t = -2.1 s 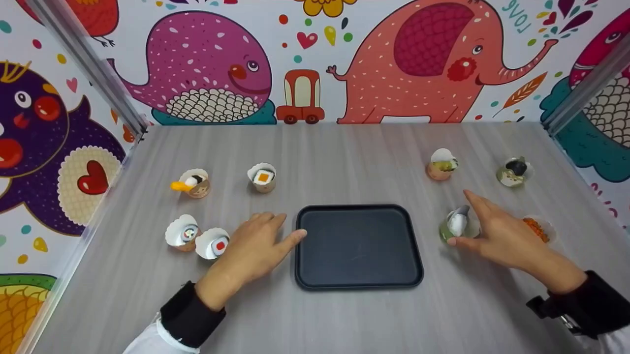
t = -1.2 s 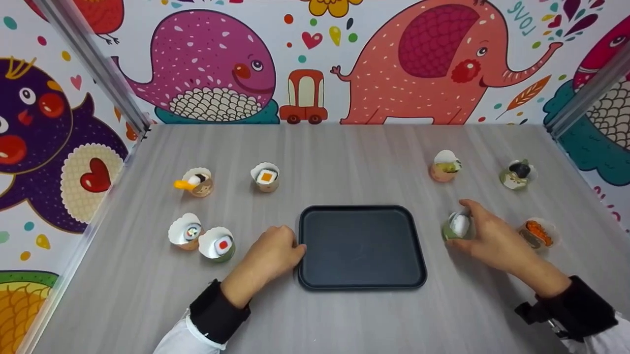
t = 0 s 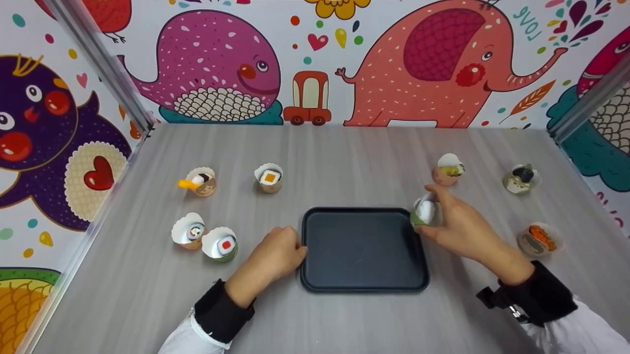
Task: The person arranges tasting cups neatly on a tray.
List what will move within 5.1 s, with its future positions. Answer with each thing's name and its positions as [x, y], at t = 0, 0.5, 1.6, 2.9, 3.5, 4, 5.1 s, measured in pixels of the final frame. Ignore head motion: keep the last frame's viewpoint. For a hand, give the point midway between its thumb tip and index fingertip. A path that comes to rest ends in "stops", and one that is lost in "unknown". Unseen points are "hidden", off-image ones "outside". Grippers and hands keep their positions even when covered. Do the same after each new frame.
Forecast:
green paper cup with white sushi: [425, 211] [389, 214] [333, 214] [317, 217] stops
right hand: [423, 212] [387, 214] [330, 213] [313, 217] [353, 209] [420, 206] [543, 237]

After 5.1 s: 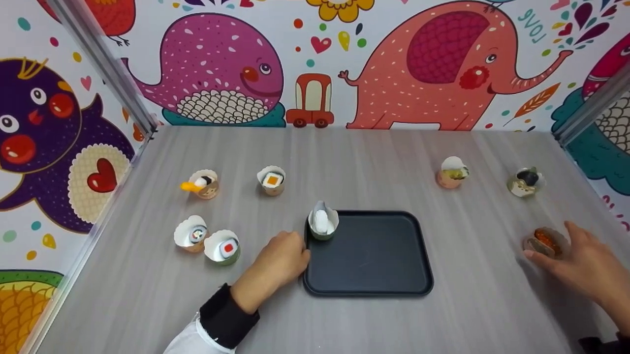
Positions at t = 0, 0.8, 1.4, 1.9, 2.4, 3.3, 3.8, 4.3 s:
brown paper cup with orange roe sushi: [544, 244] [546, 244] [544, 242] [536, 238] [516, 226] [461, 208] [421, 207] [384, 212]
right hand: [548, 242] [547, 253] [544, 249] [539, 243] [514, 231] [458, 212] [419, 208] [382, 217]

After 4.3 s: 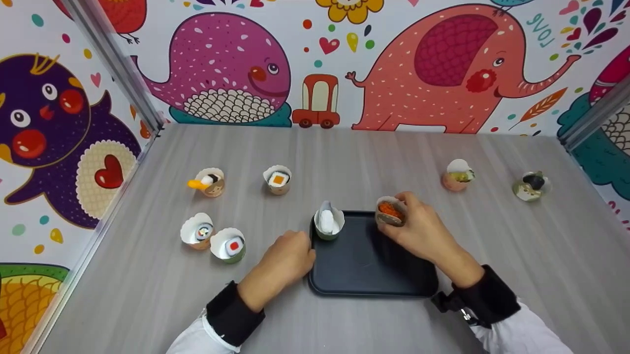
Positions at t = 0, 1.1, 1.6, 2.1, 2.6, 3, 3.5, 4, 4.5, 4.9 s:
brown paper cup with orange roe sushi: [391, 212] [357, 223] stops
right hand: [387, 218] [356, 228] [356, 224] [393, 205] [449, 201] [493, 194] [530, 185] [536, 179] [529, 187] [530, 186]

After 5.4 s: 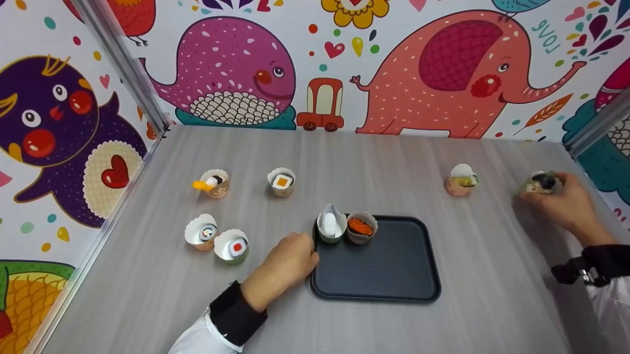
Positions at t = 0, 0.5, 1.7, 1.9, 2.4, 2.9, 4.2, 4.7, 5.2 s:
green paper cup with black sushi: [541, 184] [527, 184] [460, 203] [450, 208] [423, 215] [406, 222] [393, 228] stops
right hand: [542, 187] [524, 185] [457, 207] [442, 211] [417, 221] [399, 230] [388, 234] [403, 220] [434, 196]

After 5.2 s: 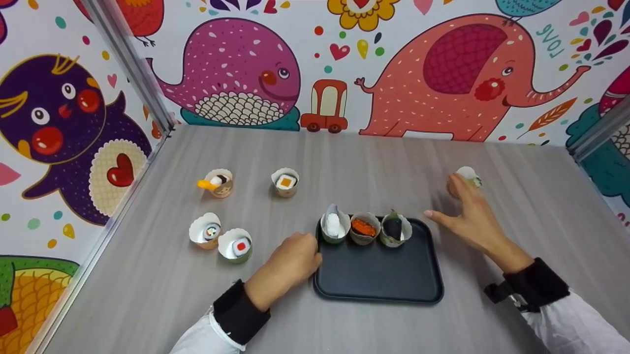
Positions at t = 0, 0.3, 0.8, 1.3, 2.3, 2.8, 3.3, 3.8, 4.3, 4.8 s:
pink paper cup with yellow-green sushi: [466, 181] [466, 181] [466, 181] [465, 181] [470, 178] [473, 179] [464, 191] [451, 205] [437, 218] [427, 227]
right hand: [438, 198] [452, 186] [462, 180] [458, 184] [464, 185] [465, 187] [456, 198] [444, 212] [428, 225] [419, 234]

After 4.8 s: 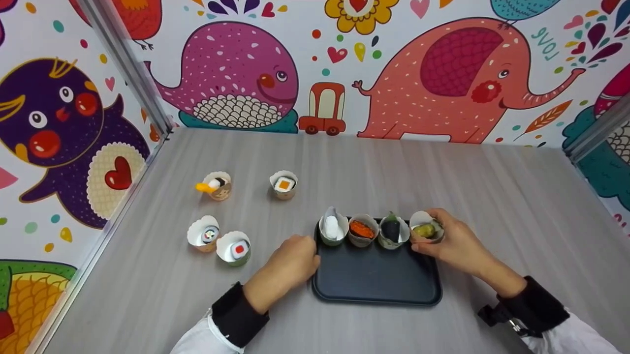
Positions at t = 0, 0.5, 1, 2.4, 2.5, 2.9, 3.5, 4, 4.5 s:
left hand: [313, 266] [313, 266] [314, 265] [313, 268] [314, 267] [300, 247] [246, 250] stops
right hand: [417, 236] [413, 237] [412, 241] [433, 263] stops

